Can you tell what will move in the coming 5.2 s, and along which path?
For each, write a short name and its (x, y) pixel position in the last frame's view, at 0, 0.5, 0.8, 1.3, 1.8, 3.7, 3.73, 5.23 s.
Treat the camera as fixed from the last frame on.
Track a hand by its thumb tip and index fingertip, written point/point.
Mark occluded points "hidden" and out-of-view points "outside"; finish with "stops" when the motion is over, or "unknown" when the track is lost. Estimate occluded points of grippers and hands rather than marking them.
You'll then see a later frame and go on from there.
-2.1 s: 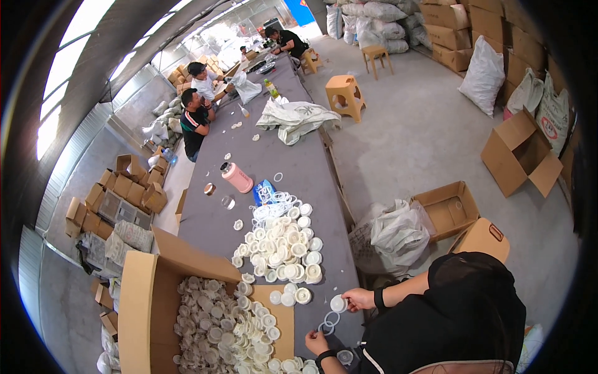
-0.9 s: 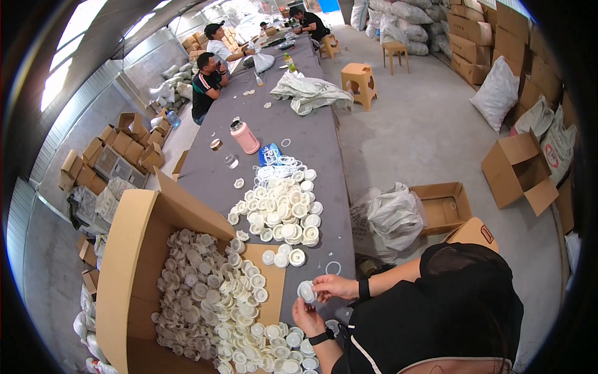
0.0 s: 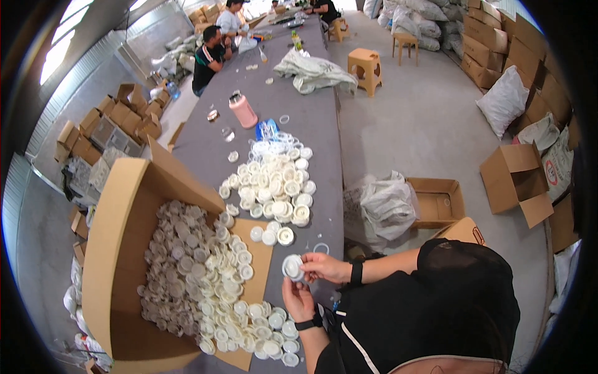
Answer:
white plastic lid: (293, 267) (292, 267) (299, 276) (309, 283) (308, 278) (314, 247) stops
white plastic lid: hidden hidden hidden hidden hidden (323, 235) (323, 237) (305, 264)
thin white plastic ring: (292, 267) (292, 269) (299, 276) (310, 284) (311, 280) hidden hidden hidden
left hand: (286, 279)/(290, 279) (284, 281)/(288, 280) (284, 284)/(287, 283) (288, 282)/(293, 279) (297, 282)/(295, 273) (327, 270)/(325, 269) (327, 270)/(324, 268) (303, 274)/(297, 271)
right hand: (302, 266)/(299, 267) (302, 272)/(297, 269) (304, 267)/(302, 276) (304, 269)/(308, 281) (304, 263)/(310, 276) (326, 235)/(326, 239) (326, 237)/(326, 242) (312, 263)/(311, 266)

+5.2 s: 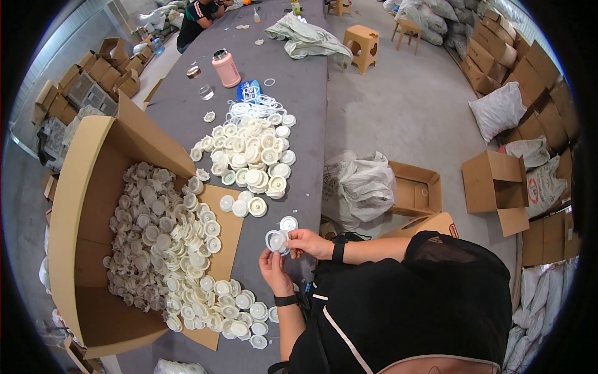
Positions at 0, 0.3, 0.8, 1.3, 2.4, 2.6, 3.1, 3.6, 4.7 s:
white plastic lid: (278, 242) (281, 243) (279, 245) (285, 266) (247, 219) stops
white plastic lid: hidden hidden hidden hidden (291, 243) (301, 239) (282, 241) (279, 241) (262, 245)
thin white plastic ring: (297, 229) (297, 229) (297, 229) (297, 229) (297, 229) (285, 246) (281, 238) (285, 239) (270, 248)
thin white plastic ring: (276, 240) (278, 242) (278, 245) (284, 266) hidden hidden hidden hidden hidden
left hand: (276, 254)/(269, 249) (275, 252)/(276, 249) (270, 254)/(272, 249) (263, 256)/(271, 257) (275, 247)/(273, 247) (277, 250)/(273, 250) (278, 253)/(276, 250) (283, 256)/(279, 253) (261, 260)/(261, 263)
right hand: (286, 242)/(285, 245) (288, 239)/(285, 244) (286, 233)/(282, 244) (279, 250)/(283, 263) (292, 234)/(292, 240) (303, 232)/(302, 237) (288, 238)/(289, 242) (284, 244)/(283, 244) (276, 251)/(269, 248)

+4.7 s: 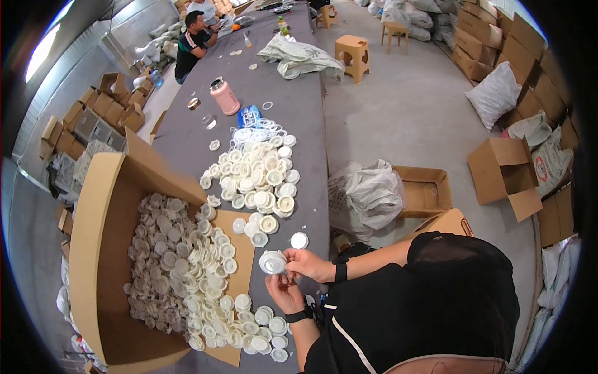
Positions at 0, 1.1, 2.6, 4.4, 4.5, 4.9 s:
white plastic lid: (273, 262) (297, 277) (300, 255) (293, 149) (291, 150) (271, 138)
thin white plastic ring: (273, 262) (292, 276) hidden hidden hidden hidden
left hand: (273, 276)/(274, 279) (279, 275)/(284, 280) (275, 278)/(273, 280) (264, 275)/(256, 278) (264, 275)/(256, 278) (265, 264)/(258, 267)
right hand: (287, 267)/(280, 264) (288, 263)/(294, 271) (301, 251)/(301, 257) (290, 138)/(287, 144) (287, 140)/(286, 144) (264, 129)/(269, 126)

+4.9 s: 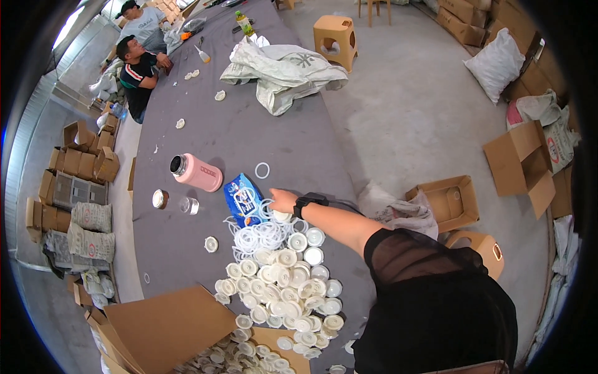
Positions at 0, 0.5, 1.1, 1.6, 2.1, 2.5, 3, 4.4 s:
white plastic lid: (282, 214) (267, 209) hidden hidden hidden hidden hidden (338, 372)
thin white plastic ring: (263, 170) (263, 170) (263, 170) (263, 170) (267, 173) (272, 194) hidden outside
left hand: (320, 359)/(312, 360) (321, 353)/(314, 350) (326, 348)/(321, 343) (334, 344)/(331, 337) (327, 323)/(326, 314) (346, 307)/(344, 295) (430, 313)/(435, 301) outside
right hand: (270, 205)/(272, 193) (256, 206)/(260, 204) (255, 215)/(255, 213) (246, 219)/(249, 219) (267, 183)/(269, 181) (278, 199)/(280, 198) (340, 339)/(337, 335) outside

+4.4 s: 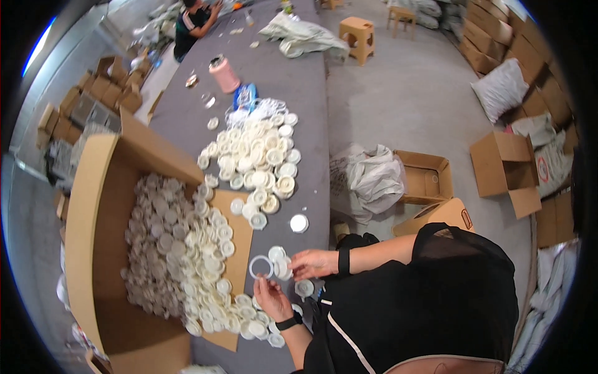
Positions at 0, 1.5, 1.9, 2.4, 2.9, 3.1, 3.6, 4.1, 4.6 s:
white plastic lid: (277, 254) (277, 254) (277, 254) (289, 256) (299, 263) (302, 259) (295, 244) (338, 215) (359, 181)
white plastic lid: (283, 269) (302, 286) (298, 268) (267, 232) stops
thin white plastic ring: (261, 267) (300, 287) (297, 268) hidden hidden hidden hidden hidden hidden
left hand: (260, 280)/(259, 275) (284, 281)/(286, 281) (286, 272)/(284, 271) (296, 262)/(280, 254) (248, 308)/(244, 307) (257, 305)/(249, 304) (270, 279)/(261, 273) (257, 149)/(239, 144) (237, 127)/(223, 124)
right hand: (290, 265)/(288, 267) (288, 272)/(292, 282) (291, 256)/(296, 263) (294, 251)/(293, 253) (300, 259)/(301, 260) (303, 255)/(303, 257) (299, 238)/(297, 240) (345, 211)/(342, 213) (366, 179)/(363, 181)

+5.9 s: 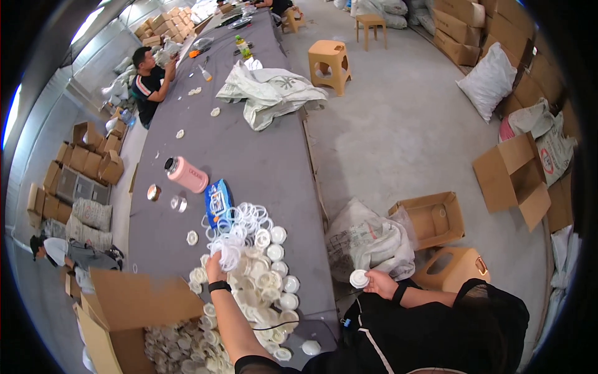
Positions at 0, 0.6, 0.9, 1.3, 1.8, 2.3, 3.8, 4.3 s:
white plastic lid: (359, 279) (335, 320) (324, 341) (325, 354) (323, 360) outside (291, 350) (255, 335)
bunch of white plastic rings: (227, 253) (275, 366) stops
thin white plastic ring: hidden hidden hidden hidden (267, 370) outside (287, 364) hidden
left hand: (217, 253)/(219, 247) (270, 361)/(268, 357) (267, 369)/(258, 369) (260, 361)/(259, 360) outside/(266, 373) outside outside (278, 370)/(268, 369)
right hand: (366, 274)/(360, 276) (339, 314)/(339, 317) (324, 338)/(325, 340) (325, 352)/(326, 354) (324, 358)/(324, 362) outside (293, 358)/(293, 361) outside

